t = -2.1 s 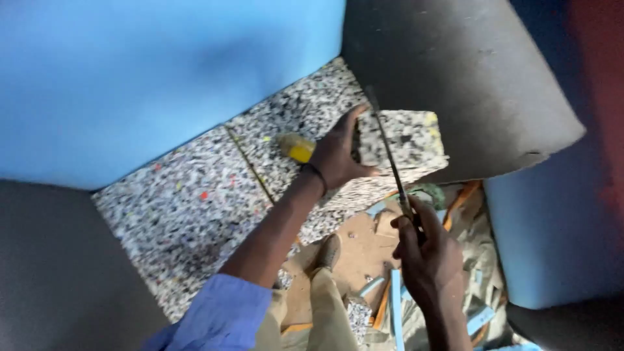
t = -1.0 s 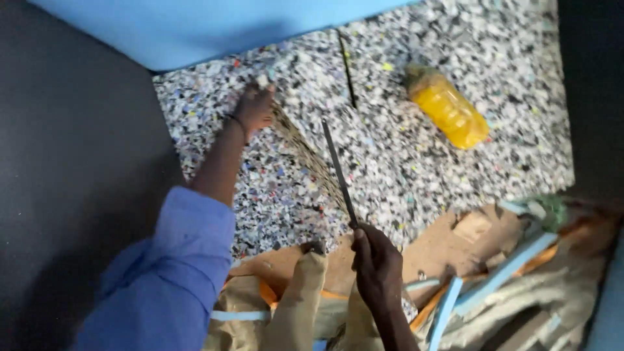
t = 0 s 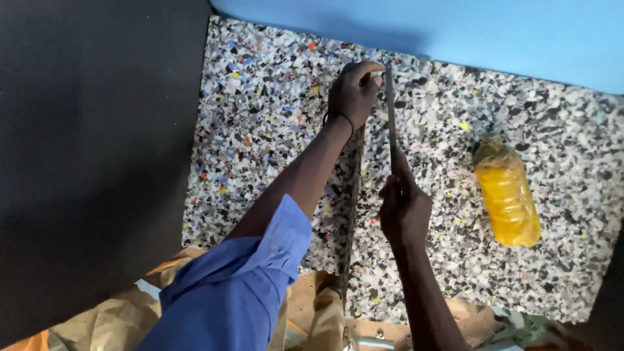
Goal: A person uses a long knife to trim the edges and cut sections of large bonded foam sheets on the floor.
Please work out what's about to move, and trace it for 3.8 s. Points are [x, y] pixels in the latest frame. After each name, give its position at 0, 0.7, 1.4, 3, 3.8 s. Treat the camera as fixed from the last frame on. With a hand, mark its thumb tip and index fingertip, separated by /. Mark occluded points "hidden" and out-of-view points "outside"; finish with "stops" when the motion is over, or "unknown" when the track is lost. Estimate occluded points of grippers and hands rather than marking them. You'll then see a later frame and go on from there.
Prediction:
long thin knife blade: [392, 132] [390, 127] [386, 121] hidden [369, 124]
long speckled foam block: [398, 195] [390, 193] [388, 192] [296, 173] [371, 181]
left hand: [383, 76]/[384, 68] [382, 77]/[382, 73] [382, 80]/[382, 75] [229, 101]/[228, 102] [353, 81]/[340, 74]
right hand: [394, 181]/[401, 150] [387, 175]/[393, 147] [385, 166]/[395, 132] [353, 236]/[364, 237] [361, 180]/[364, 150]

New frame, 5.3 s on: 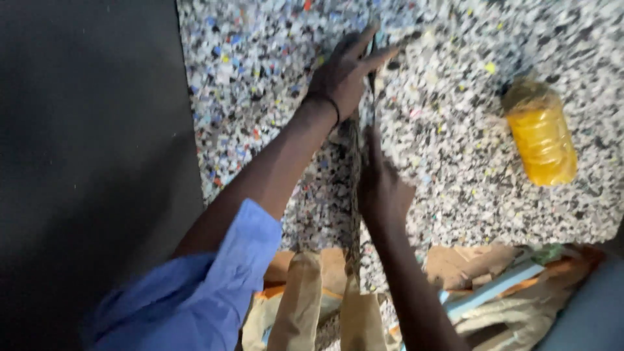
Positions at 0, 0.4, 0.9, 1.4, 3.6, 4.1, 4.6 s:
long thin knife blade: [373, 105] [377, 98] [374, 177] [376, 214] [369, 232] [372, 233] hidden
long speckled foam block: [398, 161] [400, 157] [401, 163] [402, 174] [399, 191] [403, 184] [407, 175]
left hand: [348, 72]/[399, 45] [350, 73]/[399, 41] [376, 133]/[407, 90] [388, 126]/[409, 85] [396, 190]/[400, 141] unknown
right hand: [373, 165]/[377, 124] [375, 154]/[377, 111] [375, 226]/[378, 188] [372, 261]/[378, 228] [369, 279]/[372, 249] [366, 270]/[371, 250] outside/[444, 346]

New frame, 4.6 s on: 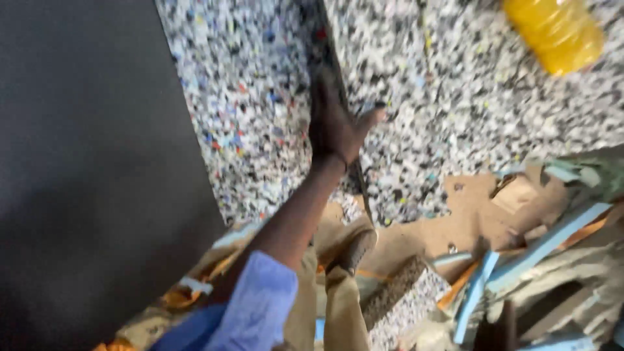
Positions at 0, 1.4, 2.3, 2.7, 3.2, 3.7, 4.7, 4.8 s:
long thin knife blade: hidden [431, 71] outside outside [343, 25] [344, 21] [339, 70] [344, 66]
long speckled foam block: [390, 98] [360, 118] [366, 104] [362, 104] [366, 104] [365, 100] [371, 108] [369, 99]
left hand: [380, 106]/[323, 70] [327, 127]/[320, 137] outside outside outside outside outside outside
right hand: [478, 307]/[491, 294] [412, 137]/[410, 131] [340, 61]/[346, 9] [344, 39]/outside [344, 82]/[348, 53] [347, 98]/[348, 45] [338, 127]/[337, 76] [337, 132]/[346, 84]

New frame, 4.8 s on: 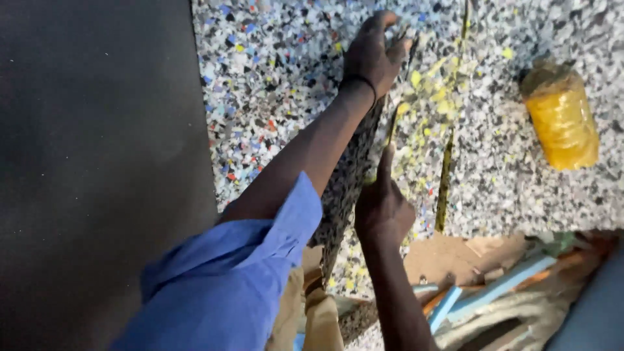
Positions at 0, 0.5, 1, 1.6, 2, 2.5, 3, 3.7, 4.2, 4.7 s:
long thin knife blade: [392, 130] [397, 82] [391, 101] [370, 183] [387, 132] [383, 140] [381, 137] [374, 157] [358, 212] [356, 215]
long speckled foam block: [405, 161] [398, 156] [401, 150] [397, 153] [398, 158] [400, 158] [404, 154] [397, 158] [392, 168] [388, 177]
left hand: [406, 44]/[389, 24] [386, 85]/[376, 88] [378, 88]/[370, 92] [382, 94]/[366, 103] [374, 140]/[366, 138] [368, 137]/[363, 139] [364, 136]/[357, 139] [363, 168]/[354, 166] [362, 165]/[352, 171] [361, 163]/[353, 167]
right hand: [372, 191]/[390, 147] [375, 140]/[384, 110] [363, 174]/[364, 175] [360, 237]/[370, 196] [365, 186]/[368, 179] [360, 198]/[366, 187] [366, 213]/[373, 172] [358, 218]/[361, 207] [351, 261]/[360, 227] [348, 268]/[357, 236]

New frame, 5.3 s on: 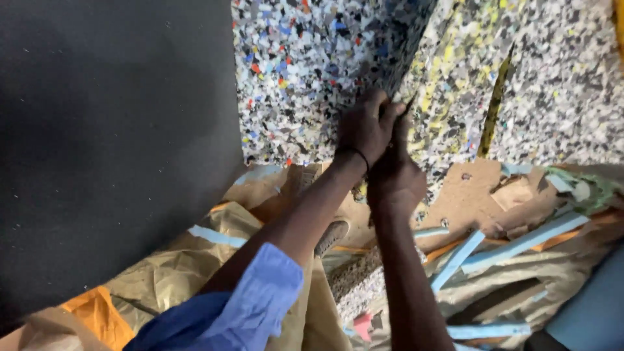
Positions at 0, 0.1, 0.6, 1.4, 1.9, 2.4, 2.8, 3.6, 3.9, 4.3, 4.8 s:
long thin knife blade: [409, 105] [396, 128] [382, 184] [377, 191] [394, 159] [381, 231] [474, 29] [405, 136] [547, 79] hidden hidden
long speckled foam block: [449, 78] [444, 70] [451, 87] [441, 95] [442, 95] [457, 77] [466, 55] [468, 56] [447, 81] outside hidden
left hand: [404, 97]/[391, 105] [402, 94]/[390, 105] [397, 98]/[386, 104] [379, 156]/[365, 160] [376, 160]/[367, 160] [378, 155]/[368, 147] [459, 26]/[418, 14] outside [490, 3]/[421, 8] outside unknown
right hand: [384, 160]/[386, 149] [375, 190]/[388, 160] [358, 235]/[374, 204] [360, 246]/[374, 217] [371, 227]/[383, 197] [361, 303]/[372, 267] [436, 116]/[457, 75] [393, 200]/[411, 159] [519, 129]/[514, 123] unknown

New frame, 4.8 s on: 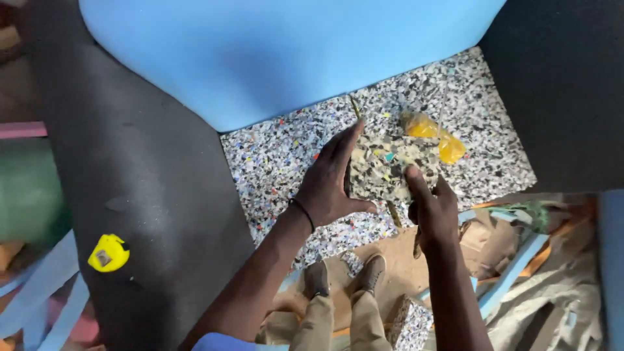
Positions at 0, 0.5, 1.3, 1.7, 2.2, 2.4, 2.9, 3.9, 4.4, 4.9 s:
long thin knife blade: [433, 124] [395, 145] [383, 127] [383, 139] [376, 119] [374, 159] [359, 150] [365, 163] [366, 124] [372, 106]
long speckled foam block: [392, 171] [368, 157] [391, 165] [388, 155] [388, 150] [383, 144] [376, 122] [374, 130] [390, 128] [404, 127]
left hand: [378, 209]/[362, 124] [356, 194]/[340, 127] [371, 143]/[374, 128] [371, 128]/[377, 127] [359, 113]/[364, 114] [345, 109]/[353, 114] [362, 110]/[331, 83] [337, 104]/[334, 96] [334, 108]/[342, 116] [330, 112]/[343, 110]
right hand: [414, 168]/[422, 185] [400, 217]/[395, 193] [385, 184]/[387, 142] [384, 204]/[385, 157] [384, 189]/[382, 147] [375, 210]/[378, 171] [363, 201]/[367, 159] [371, 216]/[370, 175] [375, 189]/[374, 154] [371, 166]/[373, 139]

